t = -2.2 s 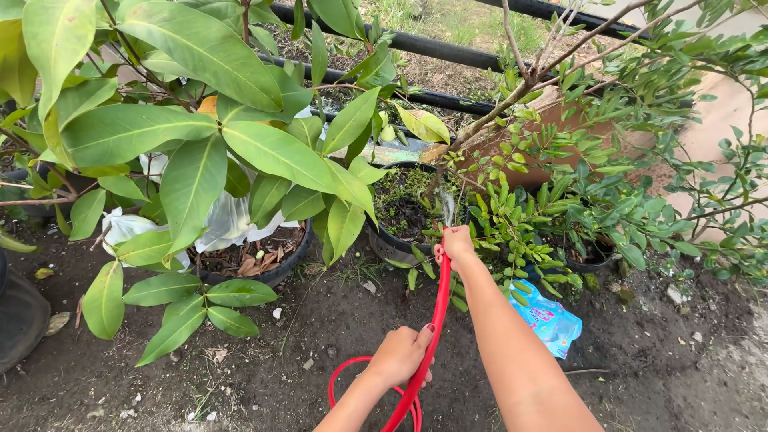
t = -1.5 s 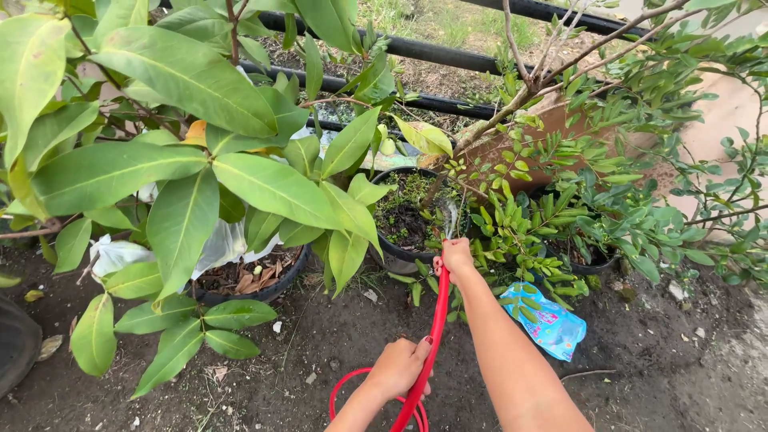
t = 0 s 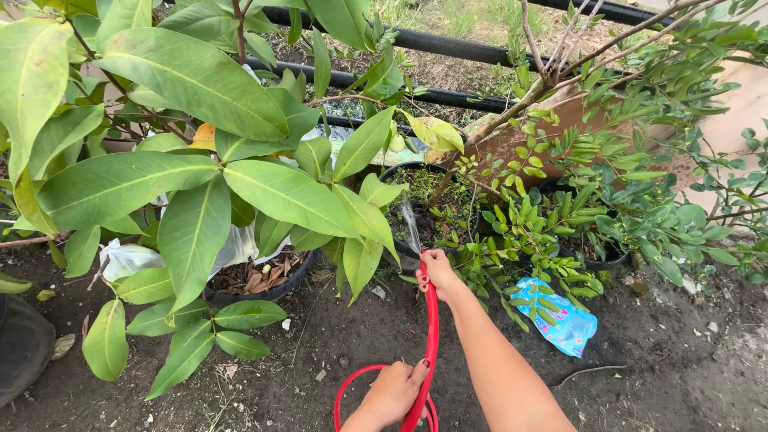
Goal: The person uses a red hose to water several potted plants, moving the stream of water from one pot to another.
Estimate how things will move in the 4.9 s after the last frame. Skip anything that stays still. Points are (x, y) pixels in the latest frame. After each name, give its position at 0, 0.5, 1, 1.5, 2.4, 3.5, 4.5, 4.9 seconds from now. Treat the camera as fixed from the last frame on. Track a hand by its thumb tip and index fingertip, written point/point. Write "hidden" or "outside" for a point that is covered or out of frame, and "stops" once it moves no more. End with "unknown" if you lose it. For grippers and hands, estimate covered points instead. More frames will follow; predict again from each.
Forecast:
red garden hose: (433, 340) (435, 323) (447, 315) (462, 323) (457, 330) (432, 318) (468, 322) (475, 328)
left hand: (426, 359)/(419, 398) (426, 343)/(423, 380) (439, 322)/(430, 360) (457, 349)/(448, 388) (454, 360)/(452, 399) (426, 344)/(426, 381) (475, 351)/(479, 388) (482, 359)/(481, 399)
right hand: (423, 255)/(425, 256) (427, 237)/(429, 238) (443, 220)/(445, 224) (448, 237)/(450, 244) (441, 240)/(444, 244) (418, 232)/(421, 233) (429, 244)/(430, 244) (438, 252)/(439, 253)

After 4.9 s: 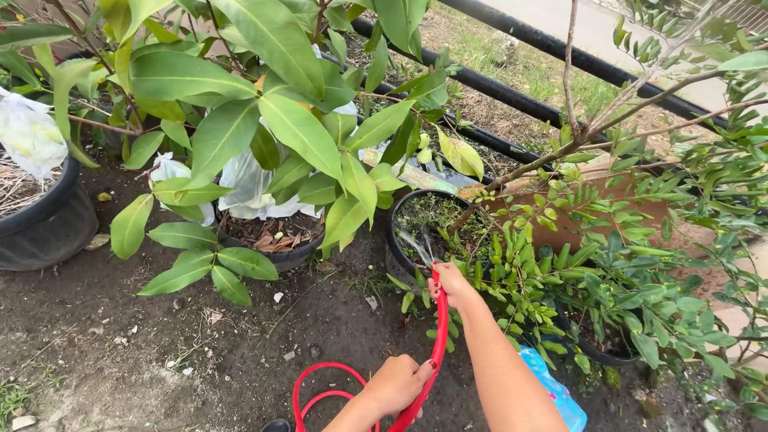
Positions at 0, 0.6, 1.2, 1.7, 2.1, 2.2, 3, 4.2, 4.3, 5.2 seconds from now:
red garden hose: (440, 342) (434, 340) (426, 320) (430, 317) (428, 312) (428, 312) (426, 320) stops
left hand: (430, 362)/(416, 399) (420, 358)/(405, 396) (413, 332)/(404, 359) (416, 330)/(408, 357) (414, 321)/(407, 346) (414, 321)/(407, 346) (412, 328)/(404, 355) (422, 340)/(414, 366) stops
right hand: (434, 266)/(436, 268) (444, 268)/(444, 271) (456, 245)/(458, 249) (461, 245)/(464, 249) (463, 242)/(466, 246) (463, 243)/(466, 247) (461, 253)/(457, 257) (460, 249)/(460, 253) (460, 248)/(461, 252) (451, 246)/(452, 249)

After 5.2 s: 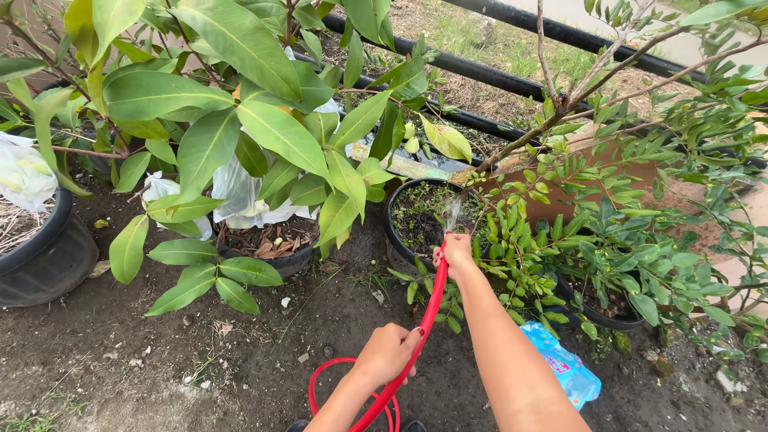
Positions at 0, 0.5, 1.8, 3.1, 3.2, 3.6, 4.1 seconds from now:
red garden hose: (431, 316) (428, 318) (429, 334) (428, 323) (429, 325) (438, 330) (419, 331)
left hand: (419, 331)/(416, 355) (416, 337)/(414, 359) (420, 355)/(417, 381) (412, 335)/(412, 358) (415, 338)/(416, 357) (422, 348)/(421, 369) (406, 354)/(402, 376)
right hand: (447, 234)/(448, 238) (438, 235)/(440, 237) (428, 246)/(430, 248) (461, 247)/(464, 250) (462, 248)/(466, 251) (460, 254)/(464, 257) (429, 257)/(431, 258)

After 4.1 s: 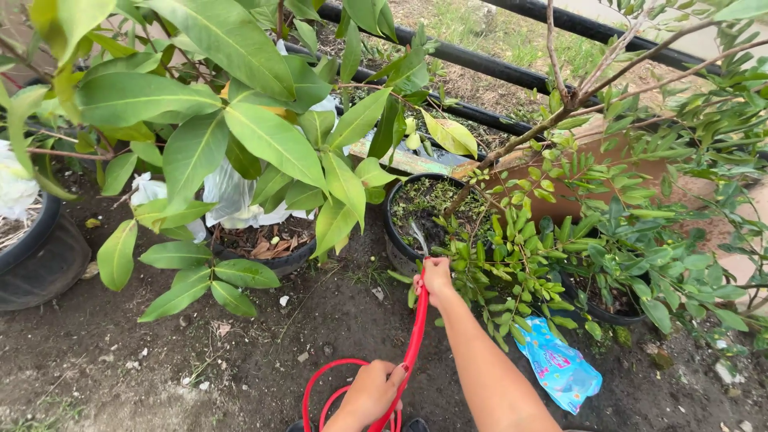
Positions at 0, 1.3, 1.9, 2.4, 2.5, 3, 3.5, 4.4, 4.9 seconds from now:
red garden hose: (416, 340) (429, 318) (454, 296) (488, 287) (488, 293) (484, 301) (491, 319) (488, 345) (493, 347)
left hand: (404, 367)/(401, 389) (418, 336)/(416, 360) (447, 315)/(447, 340) (475, 311)/(480, 328) (474, 321)/(477, 338) (468, 337)/(470, 352) (479, 355)/(480, 376) (479, 389)/(478, 408) (482, 392)/(481, 413)
right hand: (426, 261)/(428, 262) (439, 232)/(443, 236) (462, 230)/(459, 227) (500, 211)/(491, 202) (497, 207)/(492, 209) (482, 214)/(482, 213) (478, 228)/(477, 233) (479, 245)/(475, 252) (490, 252)/(488, 257)

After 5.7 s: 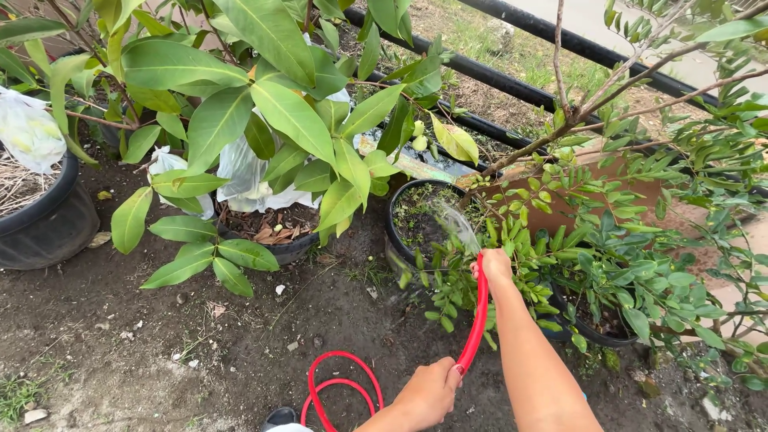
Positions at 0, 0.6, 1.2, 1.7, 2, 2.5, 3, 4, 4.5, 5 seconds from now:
right hand: (484, 250)/(484, 253) (488, 249)/(490, 251) (484, 242)/(487, 244) (473, 237)/(471, 239) (478, 234)/(479, 235) (471, 232)/(471, 233) (466, 231)/(467, 232) (457, 235)/(458, 238) stops

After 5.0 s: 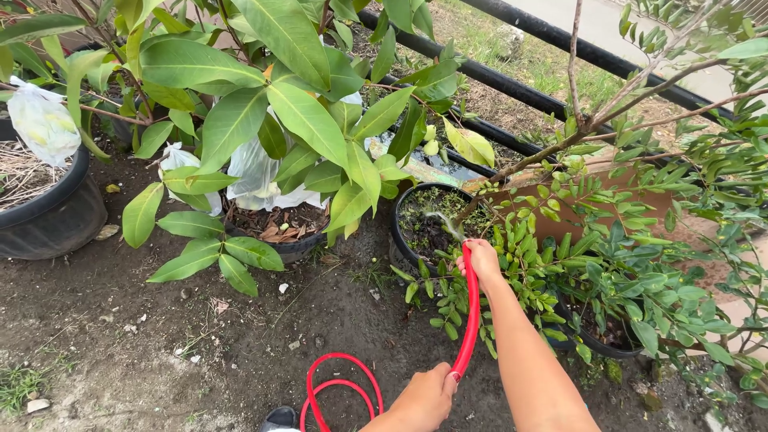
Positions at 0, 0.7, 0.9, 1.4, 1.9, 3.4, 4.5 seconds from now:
right hand: (469, 242)/(465, 242) (468, 250)/(462, 255) (469, 253)/(465, 254) (469, 244)/(468, 246) (471, 244)/(470, 244) (483, 240)/(484, 239) (481, 242)/(480, 241)

